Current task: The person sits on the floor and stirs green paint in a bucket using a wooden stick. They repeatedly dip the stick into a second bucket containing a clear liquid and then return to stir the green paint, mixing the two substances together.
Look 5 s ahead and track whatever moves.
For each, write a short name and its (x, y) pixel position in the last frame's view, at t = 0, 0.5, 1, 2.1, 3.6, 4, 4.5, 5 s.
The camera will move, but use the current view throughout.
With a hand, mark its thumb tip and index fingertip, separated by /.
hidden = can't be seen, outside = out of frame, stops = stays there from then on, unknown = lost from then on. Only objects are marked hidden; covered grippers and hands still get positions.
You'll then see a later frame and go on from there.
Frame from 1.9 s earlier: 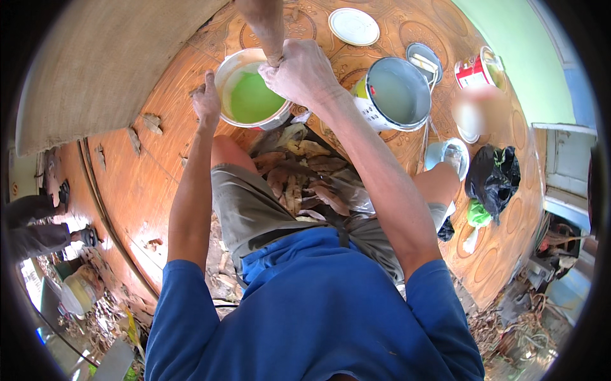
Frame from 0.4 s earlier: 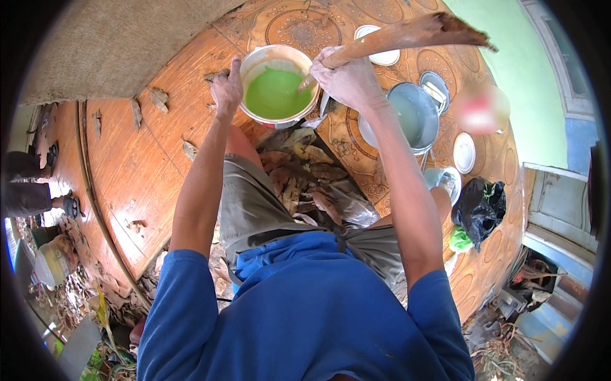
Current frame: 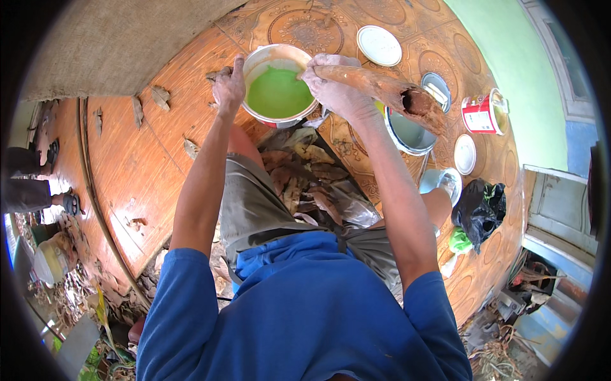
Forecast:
long wooden stick: (353, 77) (372, 57) (338, 26) stops
red and white bucket of green paint: (280, 87) (281, 86) (274, 87) (282, 90) (277, 87) (292, 74) stops
left hand: (240, 56)/(236, 74) (244, 58)/(241, 66) (241, 55)/(237, 70) (332, 154)/(330, 152) (285, 122)/(276, 117) (305, 115)/(300, 111) (377, 113)/(378, 115) (384, 109)/(369, 106)
right hand: (307, 73)/(308, 77) (325, 70)/(325, 78) (332, 48)/(338, 54) (405, 141)/(399, 146) (411, 142)/(405, 144) (410, 143)/(407, 147) (412, 143)/(411, 145) (412, 143)/(412, 145)

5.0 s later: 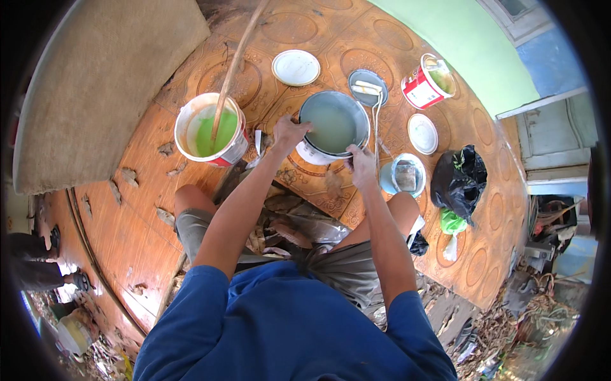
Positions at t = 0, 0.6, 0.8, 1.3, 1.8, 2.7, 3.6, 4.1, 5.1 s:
long wooden stick: (234, 65) (234, 65) (234, 65) (234, 65) (234, 65) (234, 65) (235, 79) (282, 110) (322, 164)
red and white bucket of green paint: (211, 130) (211, 130) (211, 130) (211, 130) (211, 130) (211, 130) (219, 129) (227, 129) (243, 133)
gray-lined white and yellow bucket of cloudy liquid: (333, 128) (318, 152) (303, 149) (273, 135) (265, 129) (313, 130) (333, 130) stops
left hand: (310, 126)/(297, 129) (296, 159)/(291, 165) (286, 165)/(282, 164) (260, 153)/(261, 155) (253, 145)/(257, 149) (295, 139)/(290, 139) (177, 109)/(180, 120) (196, 107)/(192, 124) (226, 102)/(213, 114)
right hand: (349, 146)/(350, 149) (349, 152)/(351, 153) (341, 147)/(344, 147) (308, 120)/(316, 120) (287, 101)/(295, 100) (344, 131)/(347, 131) (228, 71)/(244, 69) (255, 118)/(254, 121) (280, 160)/(281, 161)

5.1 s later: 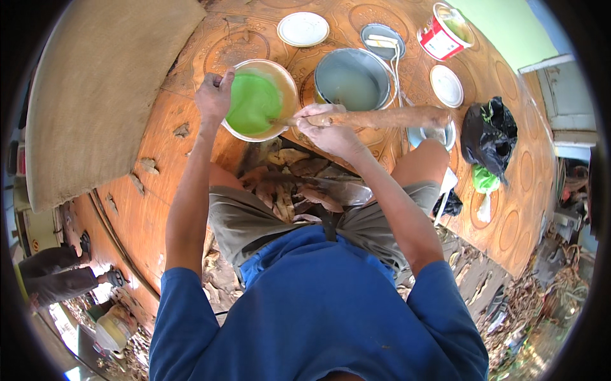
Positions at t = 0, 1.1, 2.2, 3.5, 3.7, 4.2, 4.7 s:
long wooden stick: (344, 119) (335, 116) (311, 150) (317, 114) (318, 122) (346, 130) (330, 142)
red and white bucket of green paint: (257, 100) (255, 101) (253, 101) (242, 101) (238, 102) (254, 102) (257, 101)
left hand: (233, 71)/(222, 85) (234, 70)/(222, 84) (231, 70)/(219, 85) (220, 73)/(214, 87) (214, 75)/(211, 89) (231, 72)/(220, 87) (233, 71)/(222, 86)
right hand: (298, 119)/(300, 121) (291, 103)/(292, 108) (278, 129)/(277, 128) (281, 119)/(287, 116) (290, 117)/(297, 117) (293, 122)/(296, 123) (294, 120)/(295, 122)

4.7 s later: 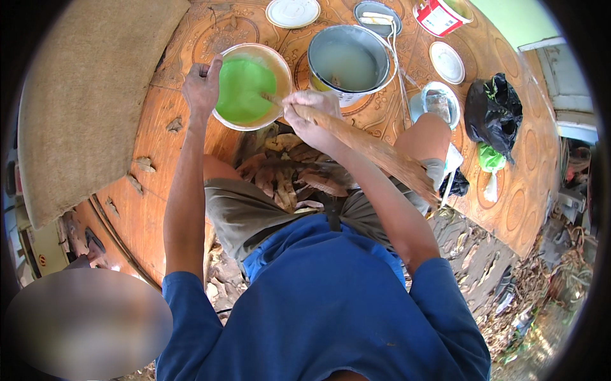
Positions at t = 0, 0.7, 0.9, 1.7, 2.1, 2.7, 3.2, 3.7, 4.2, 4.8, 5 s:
long wooden stick: (329, 124) (329, 93) (313, 123) (341, 111) (304, 64) (214, 52) (222, 59) (231, 53) (234, 44) (240, 44) (248, 55)
red and white bucket of green paint: (249, 87) (248, 87) (245, 87) (245, 87) (241, 88) (222, 99) stops
left hand: (221, 58)/(211, 75) (220, 57)/(211, 74) (216, 59)/(208, 75) (215, 59)/(207, 77) (209, 62)/(202, 79) (178, 104)/(188, 111) (171, 106)/(189, 114) (171, 106)/(189, 114) (173, 105)/(188, 115) (174, 105)/(192, 111) (174, 104)/(191, 107)
right hand: (288, 103)/(290, 104) (276, 82)/(277, 82) (269, 106)/(270, 108) (283, 100)/(282, 99) (269, 90)/(277, 91) (213, 72)/(224, 69) (209, 91)/(216, 91) (217, 80)/(226, 81) (220, 78)/(227, 78) (218, 84)/(224, 85) (221, 92)/(227, 92)

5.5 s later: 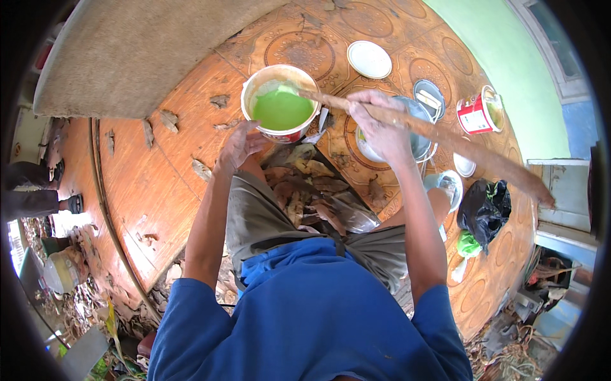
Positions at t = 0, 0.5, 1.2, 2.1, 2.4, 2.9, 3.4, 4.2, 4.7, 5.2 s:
long wooden stick: (396, 118) (393, 152) (403, 170) (459, 174) stops
red and white bucket of green paint: (281, 103) (280, 101) (277, 102) (289, 112) (287, 111) (293, 113) (298, 113) (297, 112) (296, 113) (300, 109)
paint roller with yellow handle: hidden hidden hidden (423, 163) (423, 163) (423, 163) (423, 163) (415, 163) (412, 158) (427, 149)
left hand: (250, 116)/(254, 121) (252, 70)/(257, 68) (264, 63)/(259, 64) (260, 77)/(257, 75) (258, 70)/(252, 69) (260, 82)/(247, 78) (263, 89)/(252, 85) (260, 92)/(249, 89) (260, 90)/(249, 88) (268, 99)/(250, 97)
right hand: (349, 105)/(350, 101) (359, 135)/(358, 131) (412, 169)/(406, 162) (462, 177)/(459, 173) (410, 234)/(414, 232) (387, 223)/(393, 223) (396, 216)/(391, 215) (396, 228)/(403, 231) (388, 217)/(392, 218) (394, 214)/(400, 218)

